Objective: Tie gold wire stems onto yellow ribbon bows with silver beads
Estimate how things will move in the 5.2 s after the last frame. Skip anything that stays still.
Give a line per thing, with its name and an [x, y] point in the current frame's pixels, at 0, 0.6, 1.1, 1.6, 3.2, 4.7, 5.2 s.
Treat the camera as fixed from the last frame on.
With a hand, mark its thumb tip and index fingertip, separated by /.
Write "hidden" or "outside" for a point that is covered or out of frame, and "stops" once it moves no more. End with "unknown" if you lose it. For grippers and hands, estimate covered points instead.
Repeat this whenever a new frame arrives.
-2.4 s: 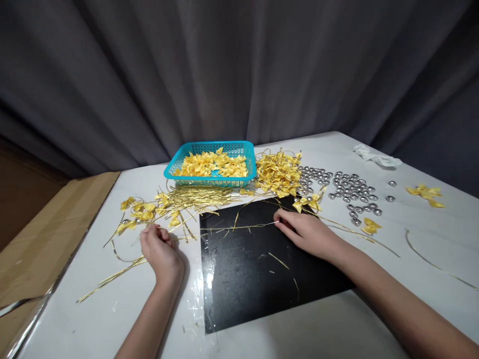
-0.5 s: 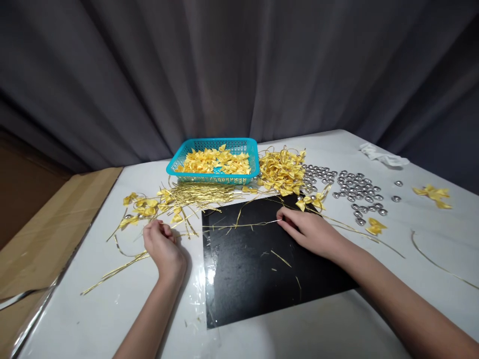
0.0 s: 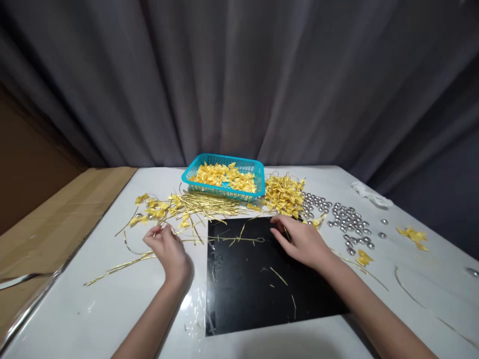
yellow ribbon bow: hidden [234, 164] [255, 263] [260, 272] [254, 274] [256, 277] [257, 280]
right hand: [274, 226]/[271, 223] [229, 158]/[230, 155] [257, 264]/[258, 265] [264, 262]/[259, 246] unknown

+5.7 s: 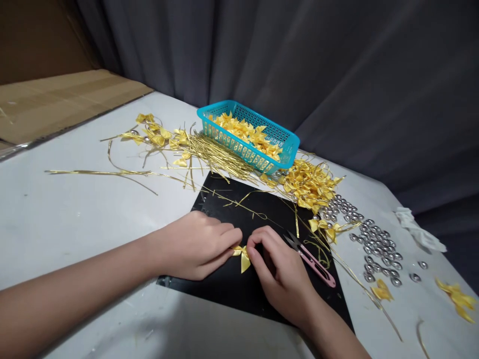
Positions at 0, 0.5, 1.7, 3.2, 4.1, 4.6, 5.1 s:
yellow ribbon bow: [242, 254] [241, 256] [240, 256] [245, 251] [250, 239] [248, 237] [191, 169]
left hand: [233, 249]/[228, 251] [233, 248]/[230, 251] [230, 246]/[229, 253] [237, 244]/[233, 244] [241, 242]/[235, 249] [247, 244]/[245, 238] [191, 173]/[203, 179]
right hand: [251, 247]/[248, 254] [250, 248]/[245, 255] [251, 246]/[249, 252] [257, 242]/[247, 245] [239, 253]/[242, 270] [240, 249]/[239, 261] [252, 225]/[251, 222]

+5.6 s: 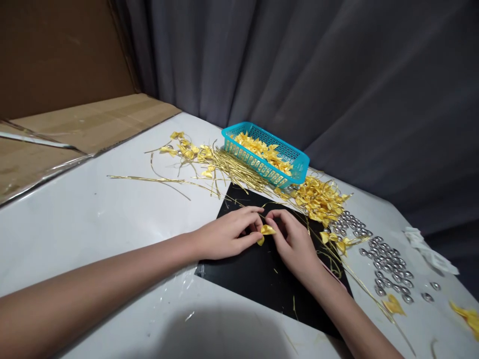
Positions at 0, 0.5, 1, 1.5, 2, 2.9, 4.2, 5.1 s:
yellow ribbon bow: [264, 232] [263, 229] [258, 217] [264, 233] [273, 235] [268, 244] [265, 255] [264, 256]
thin gold wire stem: [263, 218] [262, 217] [276, 223] [279, 251] [286, 257] [279, 262] [277, 265] [276, 265]
left hand: [263, 234]/[262, 240] [262, 232]/[260, 238] [256, 220]/[255, 223] [264, 238]/[258, 238] [275, 240]/[269, 238] [274, 246]/[276, 240] [270, 261]/[276, 250] [268, 262]/[277, 252]
right hand: [269, 220]/[266, 222] [267, 215]/[264, 220] [284, 228]/[278, 228] [333, 289]/[302, 265] [331, 243]/[328, 246] [304, 264]/[292, 250] [290, 264]/[277, 259] [288, 264]/[275, 258]

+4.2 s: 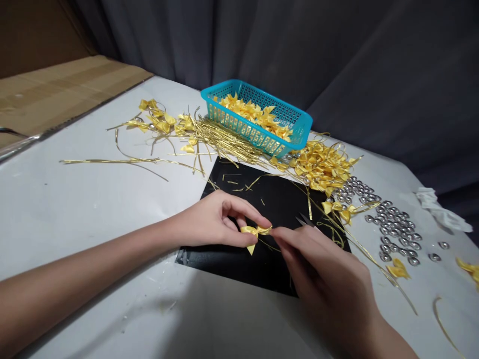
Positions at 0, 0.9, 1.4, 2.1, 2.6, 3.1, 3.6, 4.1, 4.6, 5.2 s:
yellow ribbon bow: [254, 235] [253, 236] [253, 236] [250, 240] [249, 237] [253, 235] [259, 234] [260, 238] [265, 237] [261, 236]
thin gold wire stem: [269, 244] [268, 244] [269, 244] [260, 253] [257, 250] [260, 250] [258, 258] [258, 260] [260, 261] [270, 246]
left hand: [260, 242]/[268, 227] [257, 243]/[269, 230] [258, 243]/[269, 232] [252, 247]/[268, 238] [256, 246]/[266, 234] [258, 243]/[266, 227] [265, 236]/[273, 227] [264, 242]/[280, 235] [263, 240]/[277, 229] [260, 242]/[274, 226]
right hand: [283, 243]/[268, 239] [280, 244]/[265, 238] [282, 245]/[267, 240] [273, 253]/[258, 243] [266, 244]/[255, 246] [270, 246]/[259, 242] [270, 247]/[264, 259] [267, 245]/[259, 250] [271, 245]/[265, 254] [280, 260]/[271, 266]

